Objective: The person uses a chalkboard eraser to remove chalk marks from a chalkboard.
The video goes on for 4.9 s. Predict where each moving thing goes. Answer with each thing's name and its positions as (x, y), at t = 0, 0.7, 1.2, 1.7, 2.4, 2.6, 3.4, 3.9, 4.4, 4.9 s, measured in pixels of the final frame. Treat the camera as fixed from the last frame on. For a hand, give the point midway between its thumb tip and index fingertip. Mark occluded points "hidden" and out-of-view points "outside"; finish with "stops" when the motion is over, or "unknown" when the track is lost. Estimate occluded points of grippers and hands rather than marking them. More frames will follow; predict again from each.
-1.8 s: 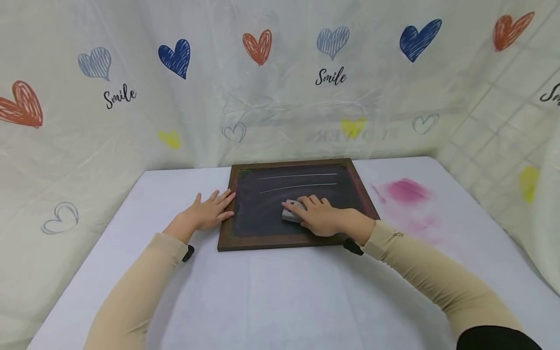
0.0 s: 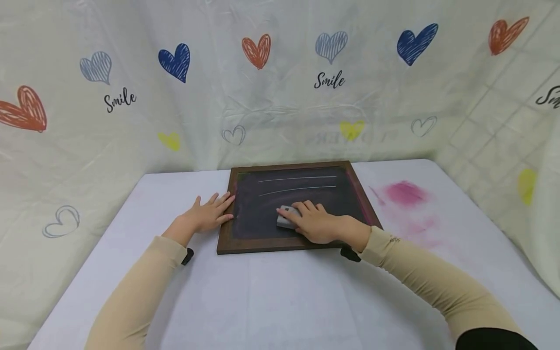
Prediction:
gray chalkboard eraser: (288, 217) (309, 198) (314, 199) (292, 218) (326, 193) (321, 197) (304, 207) (333, 187) (334, 183) (312, 183)
right hand: (294, 219) (315, 200) (319, 202) (298, 220) (331, 195) (325, 199) (311, 209) (341, 187) (340, 183) (317, 183)

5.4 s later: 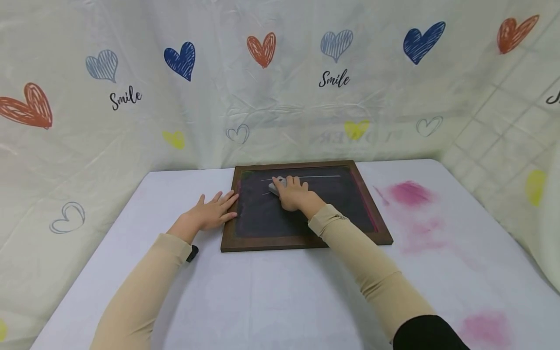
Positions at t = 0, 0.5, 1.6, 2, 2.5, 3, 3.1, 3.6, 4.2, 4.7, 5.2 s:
gray chalkboard eraser: (278, 187) (254, 192) (331, 180) (320, 178) (264, 186) (251, 183) (255, 182) (305, 172) (328, 170) (326, 170) (300, 174)
right hand: (283, 187) (259, 193) (338, 178) (325, 178) (269, 186) (258, 185) (263, 182) (311, 171) (335, 169) (333, 169) (307, 172)

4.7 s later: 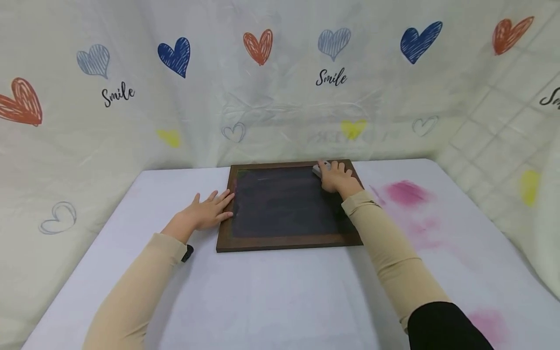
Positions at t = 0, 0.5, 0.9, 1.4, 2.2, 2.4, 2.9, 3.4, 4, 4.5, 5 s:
gray chalkboard eraser: (322, 169) (296, 173) (261, 176) (258, 177) (329, 169) (308, 171) (253, 188) (311, 171) (307, 173) (264, 202) (275, 194)
right hand: (330, 168) (303, 171) (267, 177) (265, 178) (335, 168) (313, 171) (260, 189) (317, 170) (312, 173) (270, 205) (282, 195)

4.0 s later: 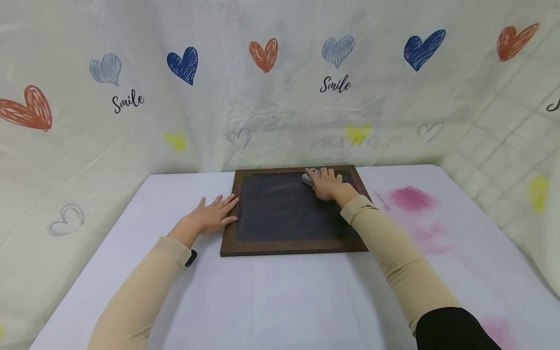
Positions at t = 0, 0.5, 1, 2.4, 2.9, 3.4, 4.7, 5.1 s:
gray chalkboard eraser: (312, 178) (268, 206) (279, 198) (270, 202) (325, 176) (296, 200) (335, 170) (352, 172)
right hand: (316, 178) (274, 210) (286, 200) (278, 203) (330, 175) (303, 203) (341, 170) (359, 170)

